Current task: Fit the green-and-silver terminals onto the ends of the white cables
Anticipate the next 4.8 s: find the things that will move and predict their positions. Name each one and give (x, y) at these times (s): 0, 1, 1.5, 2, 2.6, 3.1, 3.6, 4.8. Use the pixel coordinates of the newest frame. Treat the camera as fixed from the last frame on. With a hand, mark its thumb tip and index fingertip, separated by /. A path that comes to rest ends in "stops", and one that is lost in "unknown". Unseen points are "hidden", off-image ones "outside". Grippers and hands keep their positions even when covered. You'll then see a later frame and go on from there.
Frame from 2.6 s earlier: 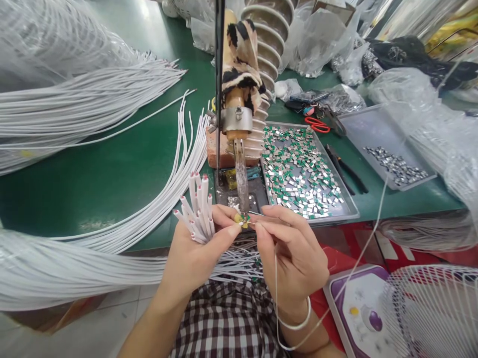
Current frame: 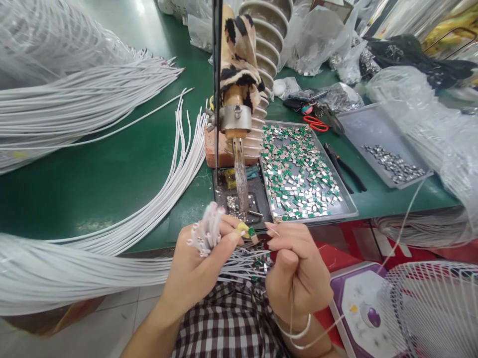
bundle of white cables: (207, 233) (217, 264) (203, 247) (207, 233) (212, 232) (211, 229) (210, 229) (212, 223)
solder wire: hidden (344, 259) (370, 200) (358, 241) (347, 241) (343, 240) (378, 240) (389, 247)
green-and-silver terminal: hidden hidden hidden (265, 233) (251, 224) (251, 229) (248, 227) (250, 223)
left hand: (237, 230)/(244, 249) (246, 255)/(247, 266) (233, 242)/(242, 245) (236, 230)/(241, 239) (240, 230)/(244, 239) (236, 228)/(236, 241) stops

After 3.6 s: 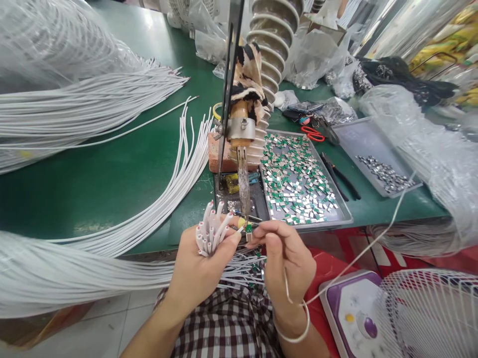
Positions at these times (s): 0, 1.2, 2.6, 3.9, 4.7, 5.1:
bundle of white cables: (211, 232) (214, 226) (214, 226) (203, 222) (205, 224) (209, 229)
solder wire: (370, 245) (379, 250) (352, 239) (346, 240) (347, 239) (343, 243)
green-and-silver terminal: (249, 231) (250, 227) (249, 225) (240, 219) (241, 221) (244, 225)
right hand: (269, 228)/(259, 228) (257, 230)/(257, 233) (264, 232)/(264, 225) (255, 235)/(253, 232) (253, 236)/(252, 231) (272, 239)/(267, 233)

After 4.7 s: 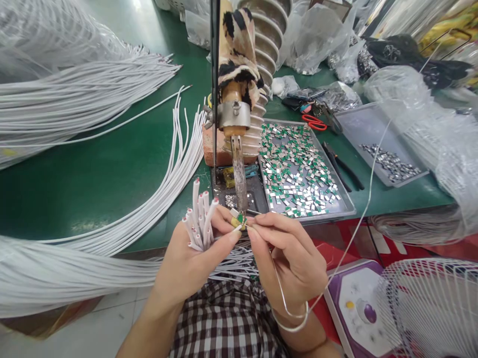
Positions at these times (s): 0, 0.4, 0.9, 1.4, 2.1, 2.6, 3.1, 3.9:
bundle of white cables: (200, 221) (205, 225) (189, 244) (226, 267) (218, 261) (213, 256) (198, 245) (210, 236)
solder wire: (351, 234) (347, 238) (339, 237) (361, 246) (333, 239) (330, 234) (351, 210) (334, 220)
green-and-silver terminal: (238, 217) (242, 220) (251, 234) hidden hidden hidden hidden hidden
left hand: (237, 228)/(234, 239) (237, 230)/(235, 242) (227, 237)/(238, 245) (258, 268)/(247, 285) (247, 251)/(245, 270) (240, 249)/(240, 264) (231, 237)/(235, 241) (234, 228)/(240, 240)
right hand: (251, 231)/(249, 227) (271, 234)/(265, 228) (259, 234)/(259, 237) (247, 263)/(244, 266) (256, 256)/(247, 264) (257, 243)/(253, 259) (288, 198)/(284, 204) (252, 229)/(251, 227)

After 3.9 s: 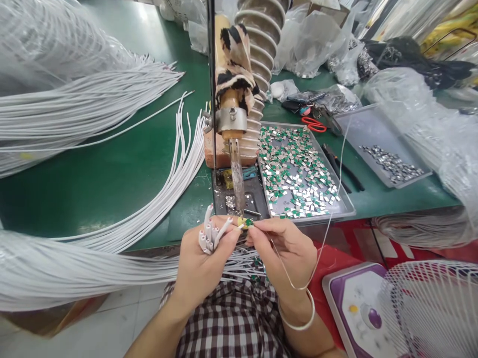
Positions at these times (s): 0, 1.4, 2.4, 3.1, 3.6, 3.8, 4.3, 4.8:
bundle of white cables: (211, 235) (176, 277) (206, 232) (203, 232) (205, 236) (218, 235) (205, 224) (201, 225)
solder wire: (330, 219) (353, 216) (346, 216) (344, 216) (354, 215) (333, 212) (332, 212) (327, 210)
green-and-silver terminal: (249, 223) (238, 260) (246, 226) (246, 219) (248, 223) (249, 218) (244, 221) (241, 219)
left hand: (234, 227)/(239, 239) (221, 252)/(221, 272) (229, 225)/(231, 239) (230, 222)/(235, 234) (231, 226)/(237, 236) (238, 229)/(243, 241) (232, 221)/(235, 234) (234, 225)/(238, 236)
right hand: (250, 228)/(249, 227) (257, 214)/(252, 218) (271, 216)/(271, 212) (254, 223)/(253, 228) (270, 225)/(260, 234) (255, 220)/(247, 230) (258, 224)/(251, 221) (255, 226)/(248, 226)

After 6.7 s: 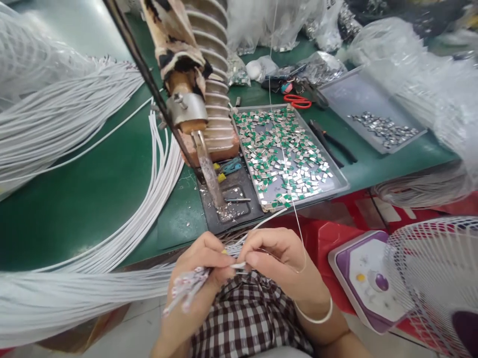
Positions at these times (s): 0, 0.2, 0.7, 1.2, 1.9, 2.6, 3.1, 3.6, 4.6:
bundle of white cables: (187, 287) (182, 270) (191, 250) (195, 239) (200, 238) (195, 233) (192, 227) (190, 222) (192, 221)
solder wire: (294, 204) (374, 162) (382, 161) (329, 182) (306, 193) (315, 200) (352, 194) (305, 176) (316, 176)
green-and-silver terminal: hidden hidden (283, 178) (251, 220) (238, 216) (239, 221) (235, 219) (233, 215) (231, 211)
left hand: (231, 262)/(235, 264) (225, 254)/(229, 255) (225, 236)/(229, 241) (225, 227)/(231, 238) (229, 225)/(236, 233) (224, 226)/(228, 240) (220, 223)/(221, 238) (220, 218)/(221, 234) (223, 219)/(222, 233)
right hand: (248, 246)/(242, 262) (289, 182)/(283, 184) (282, 176)/(279, 183) (252, 206)/(251, 208) (243, 215)/(242, 215) (319, 245)/(275, 210) (272, 204)/(265, 191) (246, 211)/(236, 212) (251, 219)/(240, 213)

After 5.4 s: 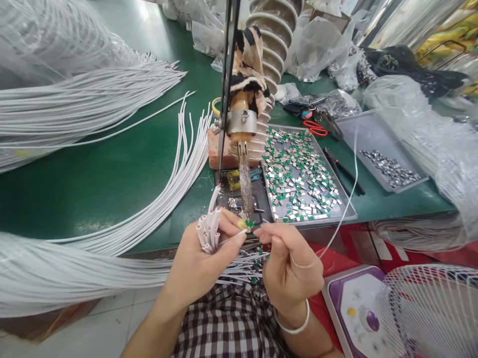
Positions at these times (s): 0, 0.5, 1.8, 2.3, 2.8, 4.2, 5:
bundle of white cables: (209, 228) (224, 252) (215, 258) (219, 237) (216, 236) (226, 234) (206, 229)
solder wire: (348, 205) (344, 203) (340, 159) (338, 182) (354, 195) (337, 183) (325, 185)
green-and-silver terminal: hidden hidden hidden (254, 229) (252, 226) (254, 229) (246, 221)
left hand: (243, 233)/(240, 242) (247, 252)/(248, 271) (245, 246)/(254, 249) (240, 231)/(246, 245) (239, 230)/(247, 240) (245, 231)/(244, 250) (238, 231)/(241, 243)
right hand: (270, 235)/(258, 225) (256, 249)/(257, 248) (280, 199)/(280, 203) (260, 228)/(260, 230) (258, 231)/(256, 230) (263, 226)/(251, 226) (262, 234)/(257, 230)

